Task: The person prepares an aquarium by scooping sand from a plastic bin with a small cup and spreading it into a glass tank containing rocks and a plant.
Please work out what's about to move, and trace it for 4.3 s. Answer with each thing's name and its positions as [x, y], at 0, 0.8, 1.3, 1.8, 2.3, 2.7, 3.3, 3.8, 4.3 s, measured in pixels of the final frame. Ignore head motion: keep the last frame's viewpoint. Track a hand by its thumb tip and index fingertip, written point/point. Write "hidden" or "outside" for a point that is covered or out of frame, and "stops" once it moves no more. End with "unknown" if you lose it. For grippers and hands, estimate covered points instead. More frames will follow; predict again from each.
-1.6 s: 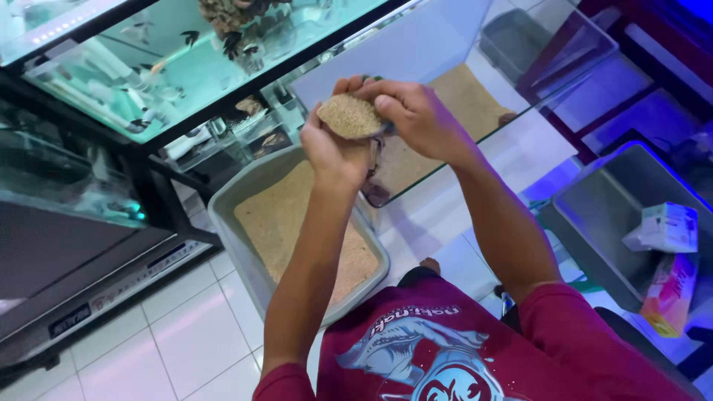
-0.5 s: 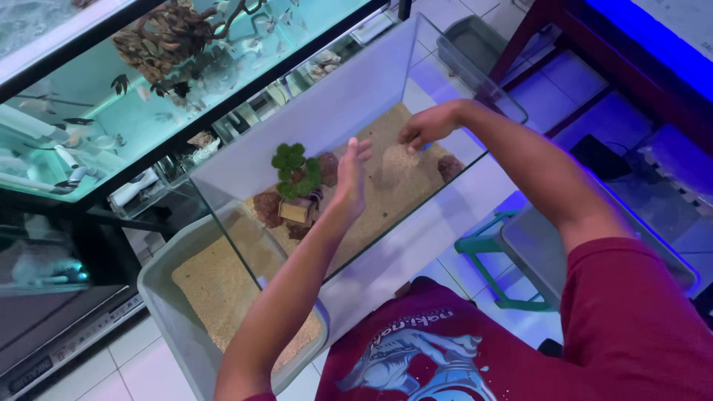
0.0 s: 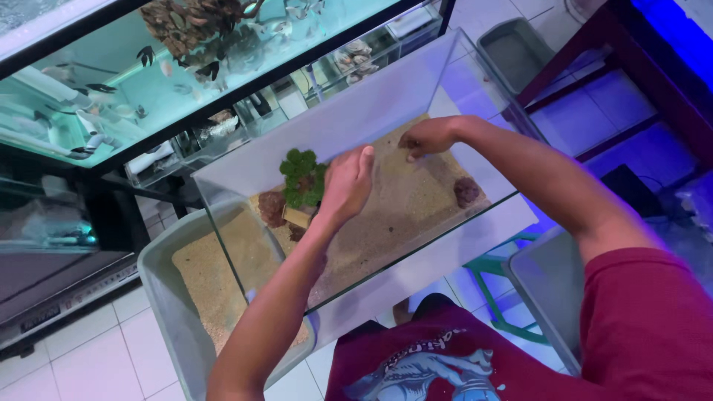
small clear plastic scoop cup with blue cap: [397, 159] [382, 178] [375, 189] [372, 192] [400, 154] [414, 158] [421, 145] [419, 141] [399, 159]
left hand: [372, 149]/[375, 151] [381, 181]/[363, 195] [370, 199]/[352, 207] [361, 204]/[352, 208] [362, 220]/[363, 227] [367, 225]/[368, 230] [371, 230]/[373, 232] [393, 206]/[398, 188] [398, 174]/[403, 157]
right hand: [407, 162]/[405, 154] [391, 182]/[392, 171] [389, 200]/[390, 189] [395, 205]/[384, 193] [416, 157]/[404, 144] [431, 159]/[417, 147] [439, 145]/[422, 131] [435, 148]/[415, 133] [398, 153]/[401, 146]

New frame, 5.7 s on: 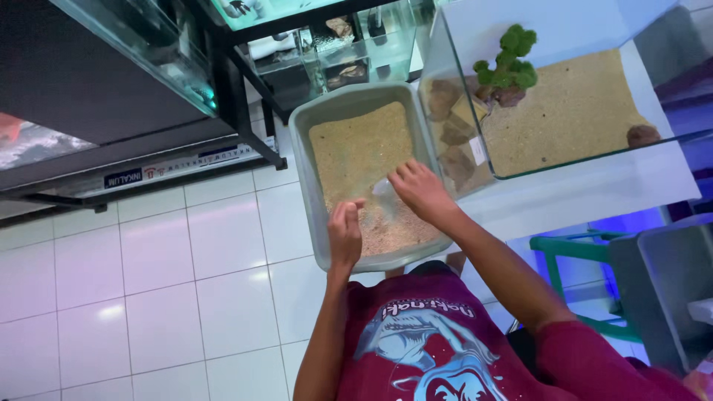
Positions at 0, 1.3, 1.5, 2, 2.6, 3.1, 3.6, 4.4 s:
small clear plastic scoop cup with blue cap: [387, 189] [388, 216] [379, 207] [361, 152] [538, 76] [649, 72] [609, 98] [640, 81]
left hand: [351, 203]/[365, 203] [338, 217]/[349, 205] [319, 200]/[340, 186] [281, 113]/[331, 99] outside/[559, 19] outside [660, 41]/[627, 67] [649, 52]/[608, 69]
right hand: [396, 188]/[395, 179] [397, 210]/[402, 217] [392, 201]/[397, 205] [378, 132]/[364, 142] [572, 56]/[541, 71] [675, 62]/[651, 71] [636, 93]/[603, 89] [676, 67]/[632, 77]

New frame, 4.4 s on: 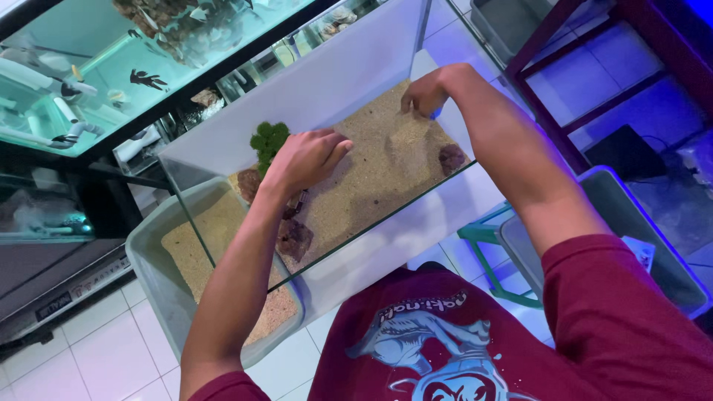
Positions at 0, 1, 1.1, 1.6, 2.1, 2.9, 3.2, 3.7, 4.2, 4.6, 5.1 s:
small clear plastic scoop cup with blue cap: [410, 126] [408, 114] [406, 126] [395, 142] [387, 120] [399, 107] [398, 99] [399, 91] [412, 97] [412, 96] [402, 90]
right hand: [426, 111]/[406, 120] [423, 103]/[402, 99] [425, 112]/[403, 118] [410, 134]/[388, 128] [403, 112]/[390, 106] [417, 104]/[407, 97] [409, 92]/[403, 83] [410, 90]/[409, 80] [419, 96]/[427, 93] [416, 99]/[421, 86] [407, 100]/[402, 81]

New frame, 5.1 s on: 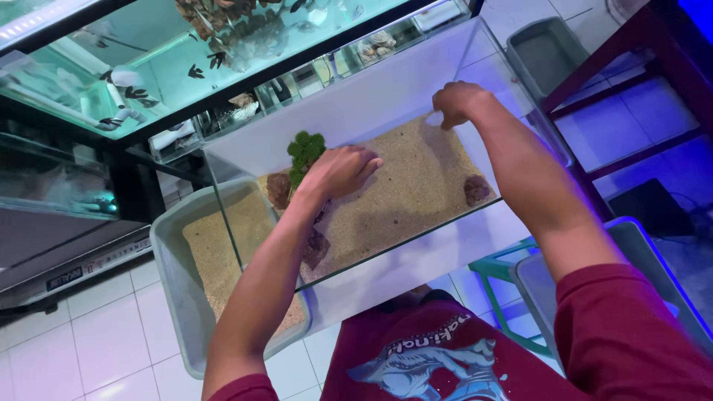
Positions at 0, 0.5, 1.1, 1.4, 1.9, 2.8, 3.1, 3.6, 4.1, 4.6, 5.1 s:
small clear plastic scoop cup with blue cap: [437, 118] [391, 150] [328, 199] [232, 290] [218, 314] [240, 335] [229, 331] [158, 322] [208, 240] [362, 150] [408, 131]
left hand: [377, 163]/[373, 170] [371, 151]/[375, 140] [321, 138]/[327, 165] [198, 236]/[244, 247] [173, 314]/[194, 310] [160, 360]/[185, 332] [143, 355]/[172, 330] [106, 306]/[137, 281] [199, 185]/[223, 175] [339, 126]/[365, 127] [383, 112]/[409, 117]
right hand: [441, 127]/[437, 109] [395, 135]/[394, 141] [339, 179]/[330, 179] [246, 299]/[239, 257] [237, 325]/[230, 302] [252, 332]/[256, 334] [242, 329]/[236, 327] [175, 312]/[165, 309] [234, 237]/[226, 248] [383, 156]/[371, 159] [422, 128]/[424, 138]

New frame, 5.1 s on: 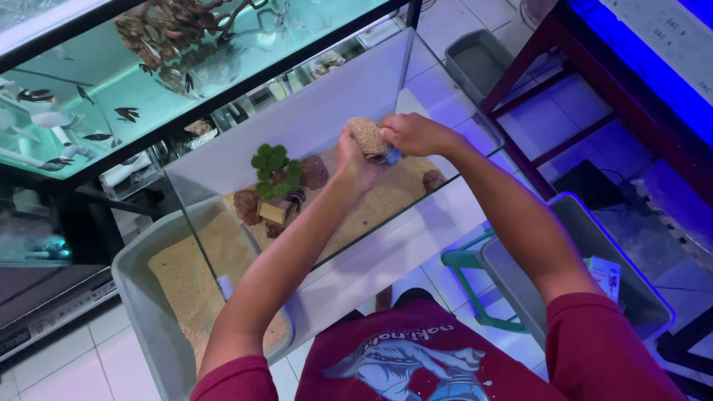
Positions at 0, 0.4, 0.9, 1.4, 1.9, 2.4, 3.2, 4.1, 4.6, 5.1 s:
small clear plastic scoop cup with blue cap: [369, 138] [372, 163] [390, 201] [385, 151] [383, 153] [388, 186] [388, 180] [396, 158] [393, 145] [395, 151]
left hand: [344, 122]/[368, 126] [356, 144]/[377, 157] [383, 179]/[393, 193] [370, 138]/[389, 143] [374, 133]/[389, 148] [385, 164]/[395, 177] [387, 155]/[394, 172] [400, 136]/[402, 147] [392, 125]/[400, 143] [395, 129]/[398, 146]
right hand: [381, 133]/[384, 143] [388, 95]/[390, 105] [392, 107]/[386, 112] [395, 100]/[388, 104] [395, 98]/[389, 102] [396, 101]/[391, 107] stops

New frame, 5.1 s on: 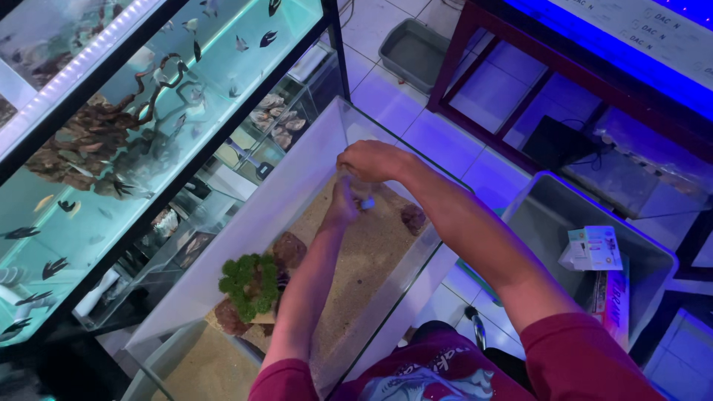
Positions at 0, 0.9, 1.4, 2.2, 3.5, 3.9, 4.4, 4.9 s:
small clear plastic scoop cup with blue cap: [360, 192] [372, 209] [364, 211] [364, 200] [359, 197] [359, 193] [352, 199] [338, 191]
left hand: [352, 172]/[362, 184] [375, 192]/[375, 201] [374, 195]/[371, 203] [379, 187]/[378, 188] [353, 182]/[359, 190] [356, 174]/[363, 184] [366, 184]/[349, 184] [344, 172]/[337, 172]

